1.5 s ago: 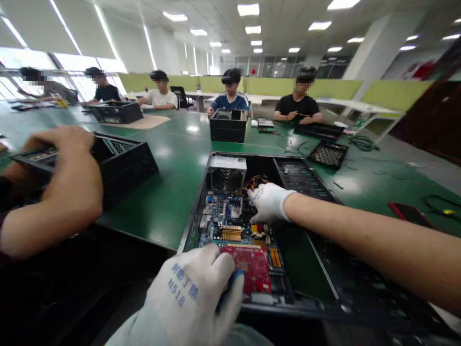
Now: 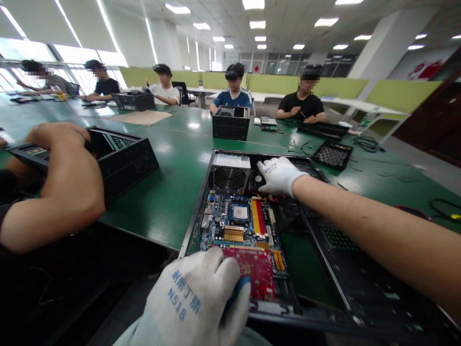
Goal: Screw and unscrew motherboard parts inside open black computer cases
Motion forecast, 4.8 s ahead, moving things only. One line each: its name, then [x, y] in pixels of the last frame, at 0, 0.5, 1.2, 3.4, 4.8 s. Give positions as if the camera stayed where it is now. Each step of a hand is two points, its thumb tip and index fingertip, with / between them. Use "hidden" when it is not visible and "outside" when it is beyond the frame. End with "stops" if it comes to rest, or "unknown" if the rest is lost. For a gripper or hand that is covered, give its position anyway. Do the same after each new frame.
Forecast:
black computer case with red graphics card: [279, 234] [279, 234] [279, 234] [279, 234] [267, 231]
left hand: [239, 281]/[232, 288] [240, 278]/[238, 276] [244, 221]/[246, 212] [242, 217]/[243, 207] [278, 222]/[260, 228]
right hand: [260, 188]/[260, 166] [295, 189]/[291, 170] [306, 187]/[297, 170] [304, 198]/[291, 181] [347, 198]/[330, 188]

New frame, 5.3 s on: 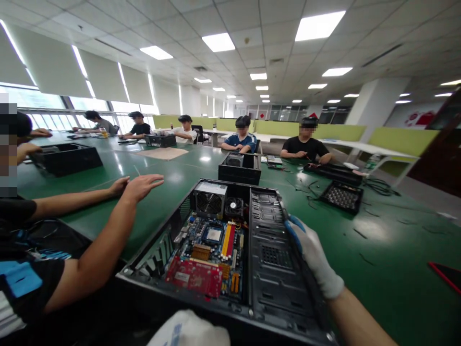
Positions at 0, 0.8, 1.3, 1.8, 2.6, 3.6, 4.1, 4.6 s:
black computer case with red graphics card: [230, 255] [143, 195] stops
black computer case with green RAM: [240, 168] [240, 168] [238, 172] [240, 182] [269, 241] [287, 280] [292, 285] [292, 285]
round dark-bladed CPU cooler fan: hidden hidden hidden hidden [249, 228] [249, 228] [250, 250] [251, 248]
left hand: [179, 198]/[189, 203] [224, 273]/[226, 280] [147, 170]/[144, 176] [226, 266]/[226, 262] [228, 295]/[230, 296] [273, 329]/[261, 337] [271, 326]/[260, 335] [274, 325]/[261, 334]
right hand: [286, 219]/[275, 215] [232, 192]/[240, 185] [238, 177]/[244, 167] [239, 184]/[245, 181] [284, 292]/[293, 288] outside [255, 276]/[257, 263] [256, 265]/[256, 260]

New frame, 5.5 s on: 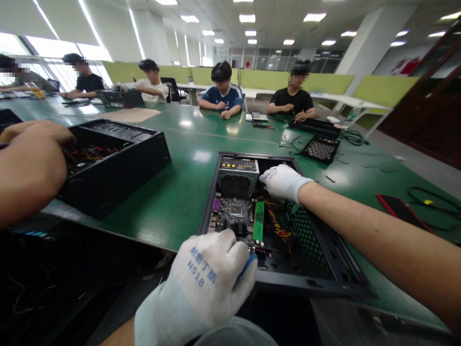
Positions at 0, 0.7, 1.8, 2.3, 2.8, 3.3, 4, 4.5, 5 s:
left hand: [249, 259]/[240, 267] [248, 251]/[248, 249] [240, 213]/[244, 203] [239, 211]/[244, 204] [238, 212]/[242, 204] [237, 213]/[244, 204] [237, 213]/[242, 204] [238, 216]/[242, 205] [244, 219]/[246, 200]
right hand: [265, 188]/[266, 186] [271, 178]/[270, 181] [275, 184]/[274, 186] stops

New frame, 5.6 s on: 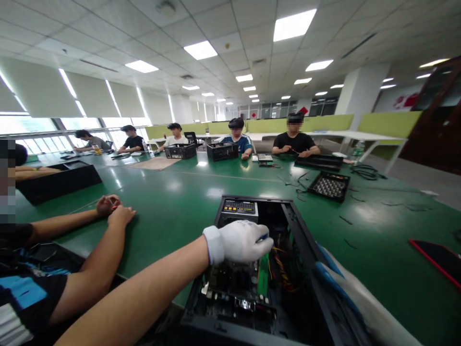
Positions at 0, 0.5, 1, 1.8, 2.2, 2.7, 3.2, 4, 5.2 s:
black computer case with green RAM: [256, 269] [222, 253] [166, 229] [116, 207] stops
black computer case with dark motherboard: [223, 151] [223, 151] [223, 151] [223, 182] [227, 195] [241, 239] [256, 265] [264, 278] [264, 278]
left hand: [272, 241]/[262, 246] [233, 319]/[236, 317] [211, 288]/[213, 281] [205, 272]/[205, 278] [205, 271]/[205, 276] [208, 290]/[205, 295] [225, 301]/[216, 309] [242, 254]/[245, 246] [239, 260]/[246, 249]
right hand: [315, 261]/[307, 232] [272, 239]/[267, 216] unknown

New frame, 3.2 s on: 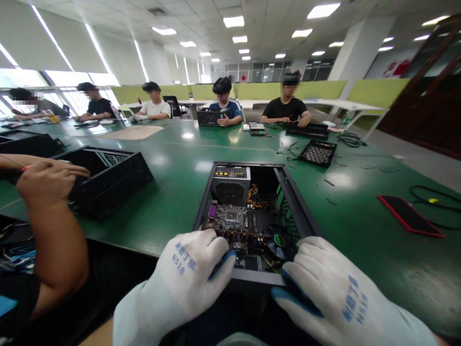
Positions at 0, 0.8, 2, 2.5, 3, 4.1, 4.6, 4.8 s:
black computer case with dark motherboard: [256, 223] [264, 233] [264, 233] [264, 233] [264, 233] [252, 235] [236, 221] [206, 209]
left hand: [229, 255]/[220, 263] [239, 216]/[242, 209] [234, 221]/[241, 212] [234, 222]/[239, 214] unknown
right hand: [284, 288]/[288, 281] [266, 183]/[265, 190] [268, 191]/[272, 198] [267, 190]/[271, 199] [267, 192]/[271, 199] [304, 208]/[305, 189] [297, 215]/[288, 195] [253, 195]/[246, 182]

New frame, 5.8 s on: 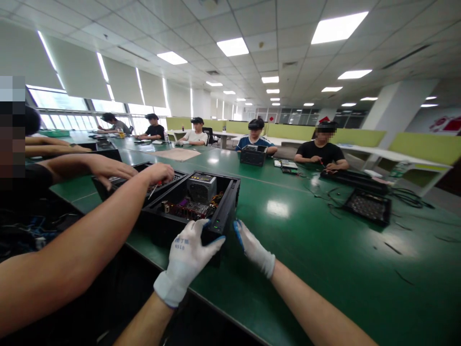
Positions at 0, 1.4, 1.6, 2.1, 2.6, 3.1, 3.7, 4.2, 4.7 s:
black computer case with dark motherboard: [193, 210] [141, 192] stops
black computer case with turquoise fan: [253, 156] [253, 156] [253, 156] [268, 187] [275, 211] [297, 259] [319, 292] [319, 296] [320, 300]
left hand: [221, 237]/[209, 222] [253, 279]/[248, 263] [252, 279]/[247, 264] [249, 276]/[246, 265] [250, 275]/[246, 264] [244, 271]/[240, 254] [278, 339]/[270, 345] outside outside

